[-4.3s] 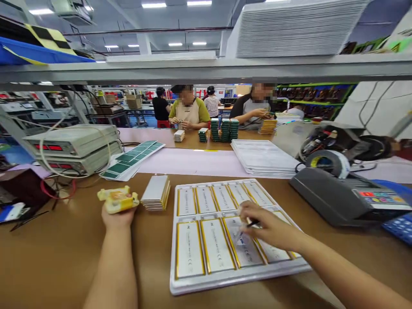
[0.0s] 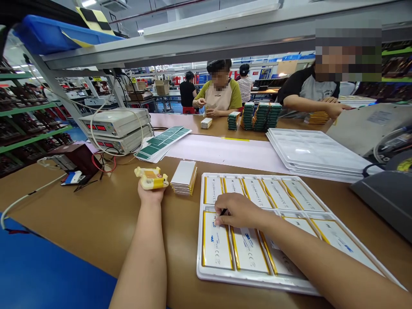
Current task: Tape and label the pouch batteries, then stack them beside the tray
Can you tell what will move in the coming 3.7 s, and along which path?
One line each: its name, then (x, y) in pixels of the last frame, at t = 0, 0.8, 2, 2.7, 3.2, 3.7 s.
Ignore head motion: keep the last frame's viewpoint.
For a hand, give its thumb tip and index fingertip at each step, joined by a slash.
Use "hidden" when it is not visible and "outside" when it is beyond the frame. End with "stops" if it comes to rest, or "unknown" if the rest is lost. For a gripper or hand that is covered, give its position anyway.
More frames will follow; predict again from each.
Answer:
black tweezers: (222, 214) (248, 209) (276, 210) (308, 214) (310, 209) (314, 219)
right hand: (216, 223)/(221, 218) (247, 225)/(249, 220) (273, 227)/(276, 222) (304, 236)/(306, 232) (303, 226)/(308, 225) (316, 239)/(318, 234)

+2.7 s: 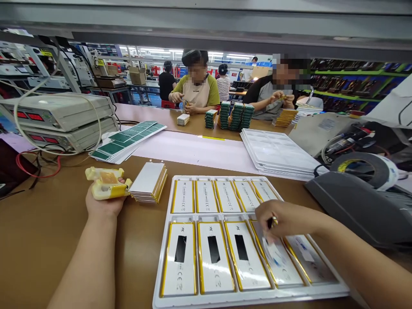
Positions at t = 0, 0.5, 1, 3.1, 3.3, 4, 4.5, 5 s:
yellow plastic battery jig: (108, 184) (109, 181) (107, 183) (187, 180) (202, 187) (193, 208) (190, 205) (186, 200)
white pouch battery with yellow edges: (309, 256) (309, 256) (309, 256) (309, 256) (304, 243) (203, 181) (191, 187) (186, 186)
left hand: (98, 180)/(106, 174) (98, 179)/(107, 174) (98, 179)/(106, 175) (186, 168)/(193, 162) (203, 179)/(209, 177) (183, 178)/(201, 176) (171, 173)/(195, 172) (170, 172)/(191, 172)
right hand: (269, 247)/(271, 241) (268, 235)/(273, 232) (279, 249)/(281, 242) (324, 234)/(320, 235) (317, 231)/(316, 237) (210, 177)/(210, 185) (279, 186)/(277, 186) (270, 180)/(273, 189)

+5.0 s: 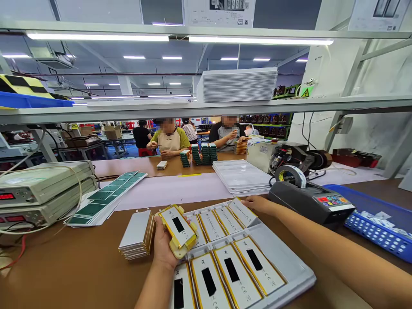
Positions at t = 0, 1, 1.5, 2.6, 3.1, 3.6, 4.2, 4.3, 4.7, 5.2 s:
yellow plastic battery jig: (180, 239) (180, 246) (179, 240) (143, 215) (142, 213) (189, 242) (184, 246) (188, 246) (182, 250) (182, 253)
black tweezers: hidden (255, 234) hidden hidden hidden hidden (224, 211) (232, 213) hidden hidden
white pouch battery with yellow edges: (242, 212) (180, 226) (180, 224) hidden hidden hidden hidden hidden hidden hidden
white pouch battery with yellow edges: (257, 263) (257, 263) (260, 259) (257, 232) (245, 232) (233, 232) (182, 229) (183, 229) (178, 234) (178, 238)
white pouch battery with yellow edges: (228, 218) (228, 218) (228, 218) (228, 218) (228, 218) (228, 218) (228, 218) (228, 218) (231, 224) (218, 210)
left hand: (162, 216)/(180, 212) (167, 219)/(182, 212) (179, 223)/(183, 212) (149, 224)/(138, 210) (150, 220)/(140, 212) (177, 223)/(195, 225) (165, 218)/(188, 215) (165, 217)/(189, 214) (160, 222)/(180, 221) (158, 227)/(180, 225)
right hand: (244, 202)/(249, 209) (256, 228)/(260, 233) (259, 243)/(269, 253) (254, 223)/(258, 233) unknown

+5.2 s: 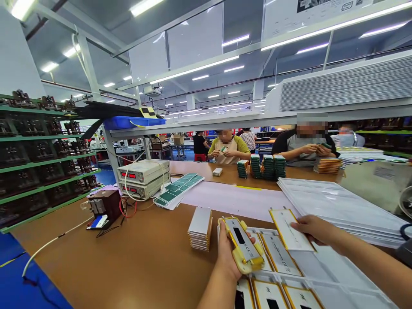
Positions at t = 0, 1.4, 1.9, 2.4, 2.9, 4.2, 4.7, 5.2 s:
yellow plastic battery jig: (245, 256) (213, 200) (206, 204) (228, 213) (242, 239) (239, 252) (235, 251) (236, 255)
black tweezers: hidden (335, 290) (338, 292) (338, 299) (338, 307) hidden hidden hidden
white pouch battery with yellow edges: (304, 300) (304, 300) (304, 300) (304, 300) (304, 300) (238, 234) (236, 234) (235, 240)
white pouch battery with yellow edges: (281, 254) (281, 254) (281, 254) (281, 254) (281, 254) (281, 254) (281, 254) (280, 236)
left hand: (221, 221)/(243, 228) (223, 199)/(218, 193) (215, 211)/(205, 202) (234, 205)/(219, 193) (240, 228)/(247, 232) (221, 220)/(238, 222) (217, 219)/(239, 220) (221, 221)/(240, 227)
right hand: (284, 226)/(297, 233) (343, 284)/(339, 292) (345, 282)/(344, 294) unknown

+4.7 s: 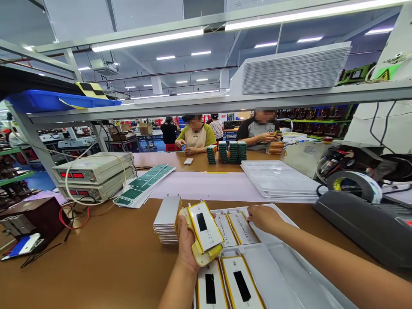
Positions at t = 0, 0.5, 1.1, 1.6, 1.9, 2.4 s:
yellow plastic battery jig: (203, 244) (205, 248) (206, 251) (208, 252) (202, 248) (199, 243)
black tweezers: hidden hidden hidden hidden (243, 231) (257, 281)
white pouch battery with yellow edges: (243, 227) (242, 217) (206, 230) (206, 232) (200, 229) (196, 224)
left hand: (184, 215)/(207, 211) (189, 215)/(208, 218) (186, 217)/(210, 212) (183, 218)/(210, 213) (179, 219)/(204, 213) (195, 221)/(200, 207)
right hand: (250, 215)/(253, 220) (243, 212)/(248, 215) (208, 223)/(209, 226) (212, 223)/(213, 225) (243, 222)/(248, 230) (261, 272)/(266, 281)

